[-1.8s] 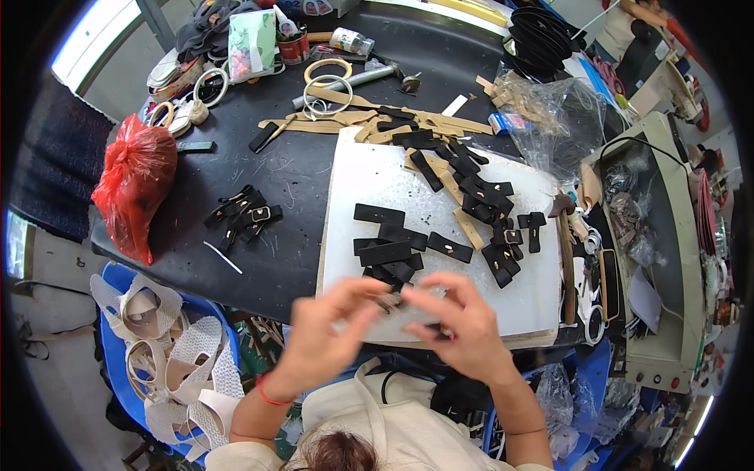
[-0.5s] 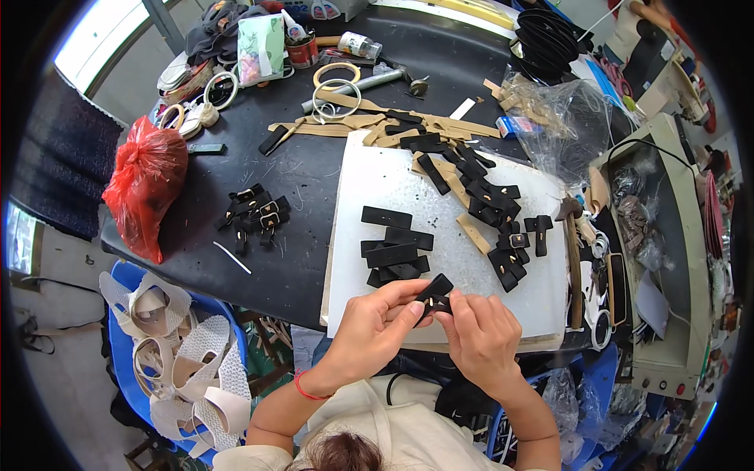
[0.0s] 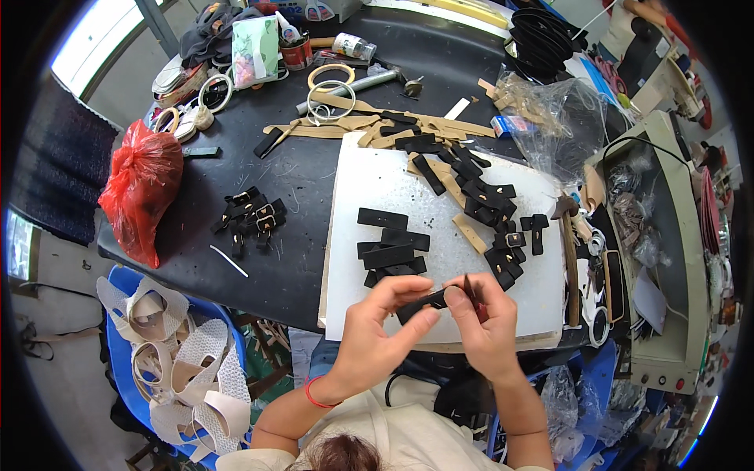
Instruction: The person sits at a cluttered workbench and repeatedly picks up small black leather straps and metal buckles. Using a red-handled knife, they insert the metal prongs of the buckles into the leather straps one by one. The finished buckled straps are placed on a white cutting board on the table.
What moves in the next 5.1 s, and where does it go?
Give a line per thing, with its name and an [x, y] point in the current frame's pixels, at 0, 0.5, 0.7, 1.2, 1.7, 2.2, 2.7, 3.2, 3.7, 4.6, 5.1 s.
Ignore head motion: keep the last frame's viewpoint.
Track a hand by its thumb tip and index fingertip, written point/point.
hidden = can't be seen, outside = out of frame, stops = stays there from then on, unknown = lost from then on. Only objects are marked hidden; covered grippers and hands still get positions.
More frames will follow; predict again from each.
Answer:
red-handled thread snips: [474, 297] [444, 300] [438, 300] [436, 322] [438, 335] [505, 293] [469, 330] [492, 307] [487, 306] [494, 320] [495, 304]
black leather strap: [424, 306] [419, 297] [422, 299] [420, 289] [413, 296] [437, 289] [387, 267] stops
gold metal buckle: [422, 300] [416, 296] [419, 298] [426, 296] [433, 294] [440, 291] [451, 317] [458, 299] [452, 301] [456, 311] [449, 310]
black leather strap: [429, 174] [429, 174] [429, 174] [429, 174] [429, 174] [429, 174] [429, 174] [429, 174] [437, 180] [458, 295] [447, 308]
left hand: [427, 311]/[426, 284] [410, 298]/[422, 274] [411, 305]/[420, 277] [410, 295]/[420, 279] [405, 297]/[414, 277] [419, 299]/[425, 281] [372, 290]/[387, 266] [420, 277]/[416, 229] [420, 182]/[435, 165] [443, 312]/[450, 291] [444, 322]/[444, 302]
right hand: [445, 298]/[455, 285] [438, 311]/[453, 287] [436, 310]/[449, 292] [427, 318]/[430, 283] [431, 325]/[428, 292] [467, 287]/[474, 273] [434, 324]/[448, 295] [460, 307]/[464, 296] [461, 309]/[462, 296] [464, 311]/[470, 298] [460, 309]/[462, 292]

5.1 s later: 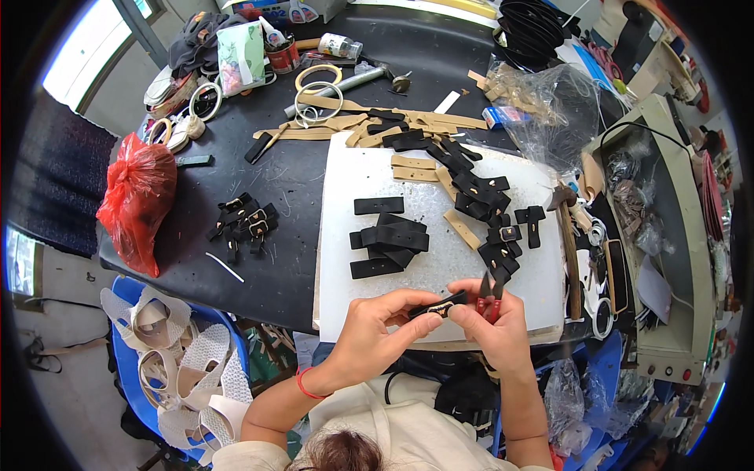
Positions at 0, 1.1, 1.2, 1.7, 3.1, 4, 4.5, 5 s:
red-handled thread snips: [489, 300] [458, 308] [452, 308] [452, 299] hidden [449, 313] [461, 302] [473, 289]
gold metal buckle: [441, 309] hidden hidden [422, 318] hidden hidden hidden hidden
black leather strap: [438, 306] [424, 317] [424, 319] [418, 317] [258, 212] hidden hidden hidden
black leather strap: [492, 261] [492, 261] [492, 261] [492, 261] [500, 266] [426, 311] [419, 298] [431, 306]
left hand: [436, 321]/[436, 301] [421, 331]/[427, 305] [420, 332]/[425, 307] [415, 330]/[420, 308] [251, 231]/[251, 220] [417, 315]/[434, 296] [419, 308]/[422, 286] [418, 309]/[434, 294]
right hand: [452, 307]/[454, 290] [427, 319]/[432, 303] [423, 320]/[429, 305] [432, 310]/[429, 305] [483, 286]/[495, 265] [445, 323]/[455, 300] [439, 322]/[455, 302] [454, 296]/[468, 270]

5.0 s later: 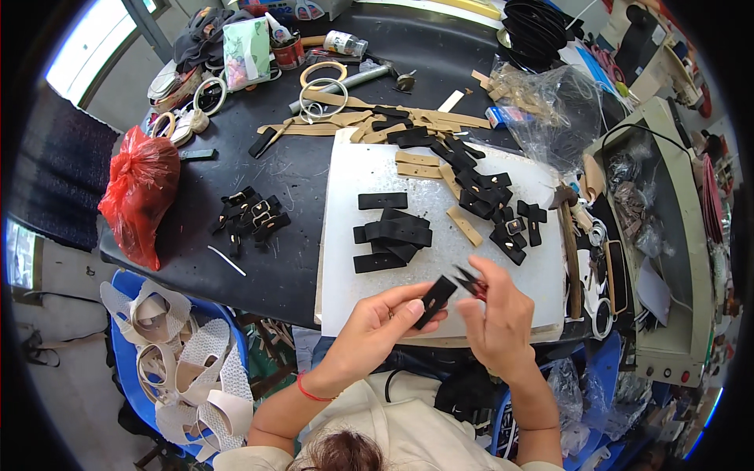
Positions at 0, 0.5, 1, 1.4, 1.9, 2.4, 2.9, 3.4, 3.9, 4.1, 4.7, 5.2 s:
red-handled thread snips: [475, 285] [439, 304] [474, 313] [454, 316] [484, 297] [492, 295] [485, 300] [478, 304] [477, 301] [477, 303] [510, 320] [505, 328]
black leather strap: [434, 301] [426, 299] [428, 311] [422, 302] [410, 294] [399, 285] stops
gold metal buckle: [431, 304] [426, 299] [428, 299] [430, 299] [454, 299] [460, 284] [454, 289] [449, 292] [449, 288] [449, 288] [479, 308] [470, 320]
black leather strap: hidden hidden hidden hidden [419, 135] [434, 165] [448, 194] [439, 215] stops
black leather strap: hidden hidden hidden hidden hidden hidden [394, 109] [392, 118] [390, 108] [385, 90] [468, 270] [457, 262]
black leather strap: hidden hidden hidden hidden hidden hidden [400, 121] [394, 121] [390, 109] [388, 92] [467, 291] [465, 288]
left hand: [421, 305]/[436, 290] [414, 306]/[421, 286] [404, 306]/[423, 302] [412, 316]/[420, 285] [390, 225]/[395, 203] [399, 148]/[405, 135] [420, 203]/[437, 197] [390, 130]/[392, 110] [379, 113]/[381, 106] [369, 98]/[369, 92] [431, 298]/[454, 258] [437, 302]/[447, 289]
right hand: [456, 292]/[471, 267] [436, 312]/[448, 302] [437, 319]/[439, 287] [422, 307]/[435, 273] [455, 290]/[460, 292] [467, 289]/[464, 276] [462, 295]/[459, 280] [458, 298]/[455, 284] [458, 296]/[456, 280] [457, 297]/[455, 280] [486, 318]/[489, 303] [476, 332]/[480, 319]

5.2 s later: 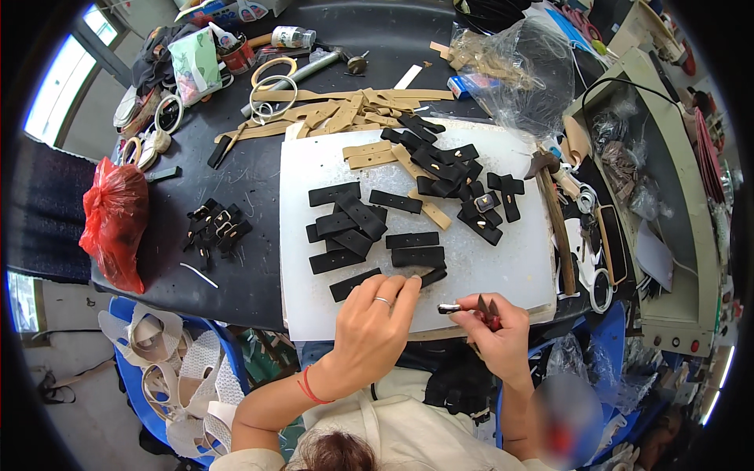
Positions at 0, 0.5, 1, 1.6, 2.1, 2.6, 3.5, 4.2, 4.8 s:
red-handled thread snips: [489, 314] [478, 319] [472, 305] [474, 292] [463, 323] [458, 307] hidden [455, 345] [427, 292]
gold metal buckle: [449, 309] [436, 310] [429, 306] hidden hidden hidden hidden hidden hidden
black leather strap: [431, 278] [435, 295] [424, 301] [427, 308] [418, 310] [408, 308] [398, 316] hidden hidden
black leather strap: hidden hidden hidden hidden [476, 227] [476, 227] [476, 227] [418, 304] [409, 285]
gold metal buckle: hidden hidden hidden hidden hidden hidden hidden [418, 302] [408, 290]
left hand: [406, 295]/[414, 280] [414, 303]/[422, 287] [423, 317]/[424, 288] [412, 310]/[425, 287] [423, 323]/[422, 295] [411, 304]/[413, 290] [390, 314]/[395, 285] [400, 303]/[419, 282] [393, 304]/[402, 275]
right hand: [457, 321]/[460, 307] [444, 315]/[448, 298] [440, 310]/[447, 292] [436, 305]/[433, 282] [430, 301]/[430, 284] [422, 295]/[422, 283] [415, 328]/[407, 301] [450, 311]/[428, 295] [420, 305]/[433, 285]

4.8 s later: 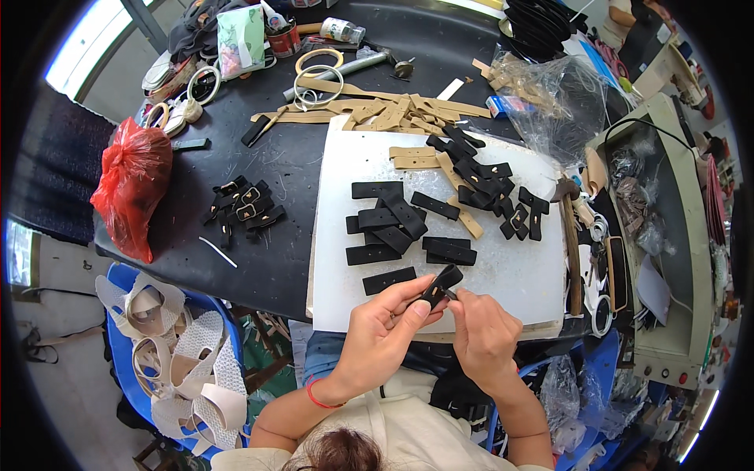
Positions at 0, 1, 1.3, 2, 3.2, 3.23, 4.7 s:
red-handled thread snips: [452, 296] [441, 301] [440, 302] [487, 310] [494, 306] [495, 306] [494, 283]
black leather strap: [435, 206] [435, 206] [435, 206] [435, 206] [447, 206] [448, 203] [447, 300]
black leather strap: [439, 286] [423, 288] [421, 294] [428, 293] hidden hidden hidden
gold metal buckle: [437, 291] [421, 295] [423, 296] [427, 297] [454, 298] [455, 298] [447, 301]
left hand: [423, 303]/[432, 276] [407, 302]/[417, 282] [408, 307]/[417, 287] [413, 310]/[423, 281] [427, 204]/[435, 192] [428, 210]/[436, 197] [439, 315]/[441, 291]
right hand: [444, 307]/[459, 289] [439, 309]/[451, 289] [435, 315]/[448, 303] [450, 290]/[468, 274] [460, 308]/[464, 293] [460, 309]/[464, 293] [456, 303]/[459, 286]

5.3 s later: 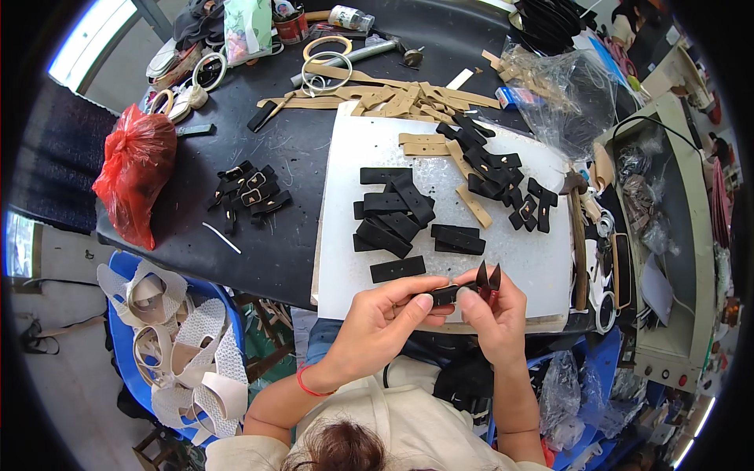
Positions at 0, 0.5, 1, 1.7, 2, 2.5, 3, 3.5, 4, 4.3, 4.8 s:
red-handled thread snips: [488, 288] [468, 282] [480, 282] [498, 283] [469, 288] [433, 327] [453, 295] [498, 308] [493, 313] [481, 326] [487, 316]
black leather strap: [445, 294] [442, 287] [338, 231] hidden hidden hidden hidden hidden hidden hidden hidden
black strap with buckle: [523, 213] [523, 213] [523, 213] [463, 296] [439, 282] [436, 296] [435, 292] [437, 298] [439, 285] [448, 284] [448, 293]
left hand: [429, 300]/[444, 279] [431, 303]/[436, 281] [327, 244]/[324, 234] [453, 297]/[457, 263] [436, 278]/[445, 260] [432, 283]/[442, 288] [424, 289]/[430, 275] [428, 290]/[437, 274] [429, 307]/[436, 270] [428, 306]/[440, 277] [429, 320]/[441, 294]
right hand: [458, 297]/[459, 283] [444, 288]/[449, 281] [450, 275]/[463, 247] [478, 275]/[482, 247] [460, 296]/[480, 269] [437, 329]/[451, 309] [450, 303]/[461, 287] [461, 300]/[470, 275] [449, 295]/[471, 264] [430, 316]/[461, 277] [437, 319]/[465, 292]

